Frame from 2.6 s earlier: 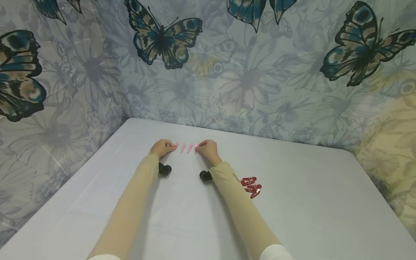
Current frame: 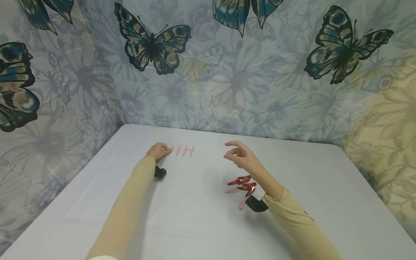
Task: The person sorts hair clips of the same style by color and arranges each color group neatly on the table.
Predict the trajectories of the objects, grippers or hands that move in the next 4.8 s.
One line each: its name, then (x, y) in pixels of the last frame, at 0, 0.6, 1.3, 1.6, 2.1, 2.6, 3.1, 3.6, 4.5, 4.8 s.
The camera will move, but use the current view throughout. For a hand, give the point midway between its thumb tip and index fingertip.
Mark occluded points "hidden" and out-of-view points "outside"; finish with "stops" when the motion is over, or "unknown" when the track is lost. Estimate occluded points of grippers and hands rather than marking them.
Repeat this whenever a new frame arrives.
pink hair clip: (232, 191) (232, 191) (232, 191) (232, 191) (231, 191) (232, 191) (234, 190) (235, 190) (231, 172) (229, 166)
right hand: (231, 151) (239, 179) (246, 188) (245, 187) (242, 189) (243, 193) (243, 189) (240, 186) (239, 171) (235, 162)

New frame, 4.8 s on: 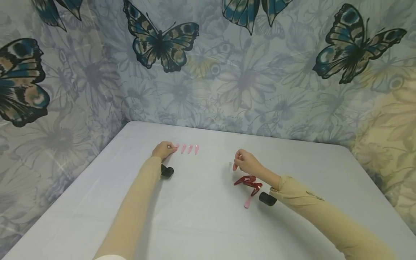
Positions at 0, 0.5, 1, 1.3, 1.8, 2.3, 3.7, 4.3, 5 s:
pink hair clip: (235, 165) (225, 167) (226, 167) (222, 165) (216, 155) (207, 151) (203, 150) stops
right hand: (241, 161) (230, 169) (233, 172) (227, 166) (220, 152) (214, 147) (209, 149) (210, 148) (213, 142)

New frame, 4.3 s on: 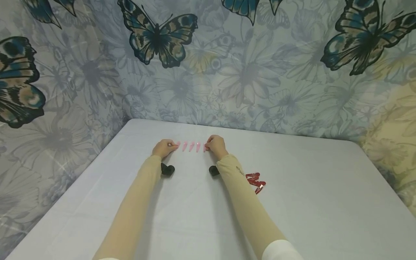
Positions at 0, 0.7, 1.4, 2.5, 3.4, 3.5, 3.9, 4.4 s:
right hand: (212, 145) (214, 140) (222, 141) (260, 184) (254, 205) stops

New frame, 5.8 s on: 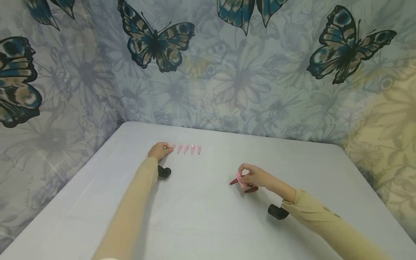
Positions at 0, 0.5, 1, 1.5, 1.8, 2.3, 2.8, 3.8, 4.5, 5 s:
pink hair clip: (240, 180) (229, 169) (217, 155) (213, 149) (211, 149) stops
right hand: (245, 180) (234, 167) (223, 153) (220, 149) (217, 149) (213, 148) (214, 149) (214, 150) (214, 148) (221, 140)

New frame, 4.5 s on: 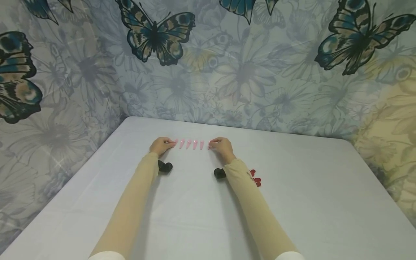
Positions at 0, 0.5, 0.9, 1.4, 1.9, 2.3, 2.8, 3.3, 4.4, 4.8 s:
left hand: (179, 144) (179, 143) (179, 142) (191, 138) (225, 153) (239, 166) (245, 171) (246, 177) (247, 175) (244, 174)
right hand: (216, 143) (223, 136) (239, 144) (259, 158) (259, 166) (259, 169) (261, 174) (259, 176) (257, 171) (258, 173)

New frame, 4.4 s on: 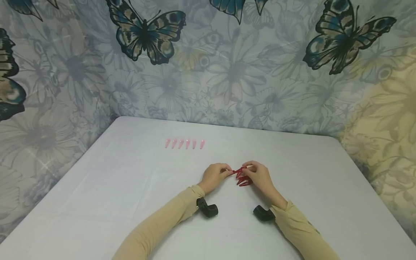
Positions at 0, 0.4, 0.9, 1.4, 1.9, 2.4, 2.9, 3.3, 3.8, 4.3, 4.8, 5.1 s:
red hair clip: (232, 172) (228, 171) (215, 169) (182, 158) (163, 158) stops
red hair clip: (240, 170) (240, 170) (240, 170) (241, 170) (241, 170) (241, 170) (241, 170) (241, 171) (241, 170) (231, 182) (204, 172) (187, 164)
left hand: (239, 173) (236, 172) (222, 169) (188, 158) (168, 157) stops
right hand: (249, 169) (249, 171) (249, 171) (248, 173) (248, 173) (249, 172) (249, 172) (249, 172) (249, 171) (236, 176) (209, 168) (193, 162)

